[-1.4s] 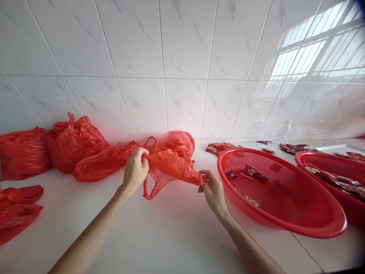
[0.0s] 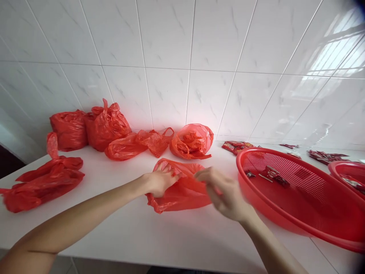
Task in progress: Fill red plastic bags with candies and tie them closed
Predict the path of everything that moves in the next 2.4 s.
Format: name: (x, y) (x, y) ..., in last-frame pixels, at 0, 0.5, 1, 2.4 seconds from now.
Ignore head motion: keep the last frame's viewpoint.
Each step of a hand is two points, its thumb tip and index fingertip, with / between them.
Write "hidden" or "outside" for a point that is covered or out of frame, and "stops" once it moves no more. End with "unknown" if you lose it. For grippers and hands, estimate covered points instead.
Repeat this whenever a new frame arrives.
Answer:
left hand: (158, 190)/(181, 176) (148, 197)/(155, 202) (174, 181)/(172, 189) (171, 191)/(174, 191)
right hand: (205, 184)/(197, 185) (210, 203)/(208, 195) (201, 185)/(198, 191) (209, 192)/(205, 191)

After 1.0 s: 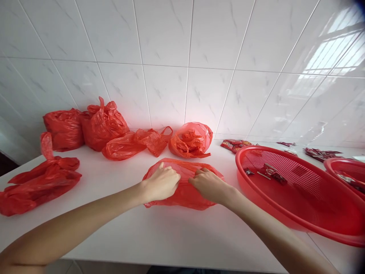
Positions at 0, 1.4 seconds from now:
left hand: (174, 180)/(172, 188) (171, 191)/(174, 191)
right hand: (201, 184)/(198, 190) (209, 190)/(205, 190)

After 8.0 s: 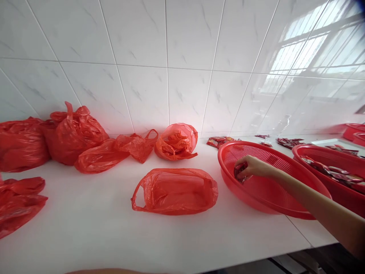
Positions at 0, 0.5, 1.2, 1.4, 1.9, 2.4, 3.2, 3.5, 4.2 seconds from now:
handful of red wrapped candies: (241, 172) (205, 168) (176, 193) (173, 194) (177, 185) (181, 183) (169, 177) stops
red and white candy packet: hidden hidden hidden hidden hidden (191, 183) (185, 186) (182, 190) (182, 183)
right hand: (239, 178)/(237, 176) (200, 174)/(197, 164) (188, 187)/(174, 183) (190, 185)/(176, 182) (189, 188)/(177, 173) (187, 189)/(186, 168) (184, 190)/(182, 168) (185, 184)/(178, 179) (189, 178)/(184, 182)

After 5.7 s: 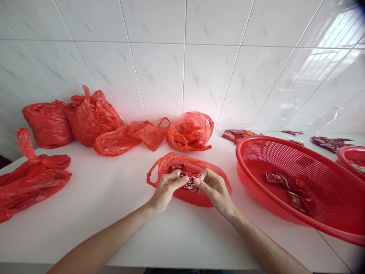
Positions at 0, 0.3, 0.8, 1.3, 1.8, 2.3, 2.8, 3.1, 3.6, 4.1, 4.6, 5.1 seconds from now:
red and white candy packet: (191, 181) (191, 183) (190, 183) (191, 183) (190, 184) (190, 186) (190, 185) (195, 178) (191, 172) stops
left hand: (188, 176)/(191, 183) (188, 177)/(192, 182) (189, 178)/(193, 182) (190, 180)/(192, 177) (188, 181)/(190, 181) (185, 174)/(192, 178) (183, 172)/(191, 175) (191, 179)/(198, 182) (187, 174)/(188, 187) (188, 176)/(186, 191) (186, 175)/(184, 189) (185, 175)/(184, 190)
right hand: (196, 181)/(201, 186) (196, 180)/(200, 186) (195, 183)/(199, 187) (196, 181)/(200, 188) (196, 185)/(199, 188) (196, 183)/(200, 188) (196, 182)/(201, 188) (202, 174)/(203, 181) (199, 176)/(197, 187) (200, 176)/(199, 189) (202, 175)/(201, 189) (204, 174)/(205, 189)

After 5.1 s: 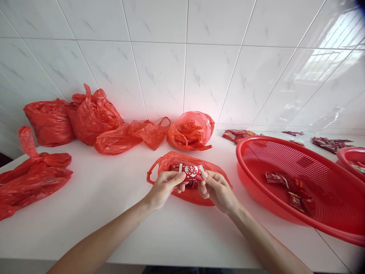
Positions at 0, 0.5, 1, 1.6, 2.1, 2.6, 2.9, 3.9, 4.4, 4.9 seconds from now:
red and white candy packet: (191, 172) (191, 172) (190, 174) (190, 179) (190, 182) (191, 183) stops
left hand: (185, 173)/(184, 188) (185, 174)/(184, 189) (183, 169)/(181, 184) (188, 182)/(186, 171) (188, 181)/(190, 177) (189, 182)/(191, 180) (191, 185)/(193, 179) (191, 185)/(191, 183) stops
right hand: (204, 173)/(205, 188) (204, 172)/(206, 188) (201, 184)/(200, 176) (201, 179)/(199, 180) (199, 180)/(198, 181) (197, 183)/(197, 184) (197, 183)/(196, 185) (196, 185)/(195, 185) (196, 185)/(197, 188) (197, 185)/(197, 187)

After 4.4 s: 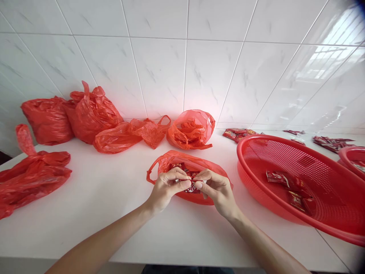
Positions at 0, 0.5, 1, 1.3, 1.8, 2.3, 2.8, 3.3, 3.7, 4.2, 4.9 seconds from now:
red and white candy packet: (190, 185) (191, 185) (192, 184) (194, 180) (192, 170) (190, 168) (190, 166) (187, 174) (189, 179) stops
left hand: (191, 183)/(191, 183) (191, 183)/(193, 182) (190, 182)/(192, 180) (189, 177)/(192, 174) (184, 171)/(184, 164) (183, 172)/(182, 162) (183, 173)/(180, 158) (184, 173)/(185, 166) (189, 181)/(190, 174) stops
right hand: (197, 185)/(197, 187) (198, 184)/(198, 187) (199, 183)/(198, 184) (200, 178)/(198, 178) (201, 179)/(197, 172) (200, 180)/(202, 162) (202, 173)/(202, 179) (197, 178)/(198, 184) (195, 178)/(193, 180) stops

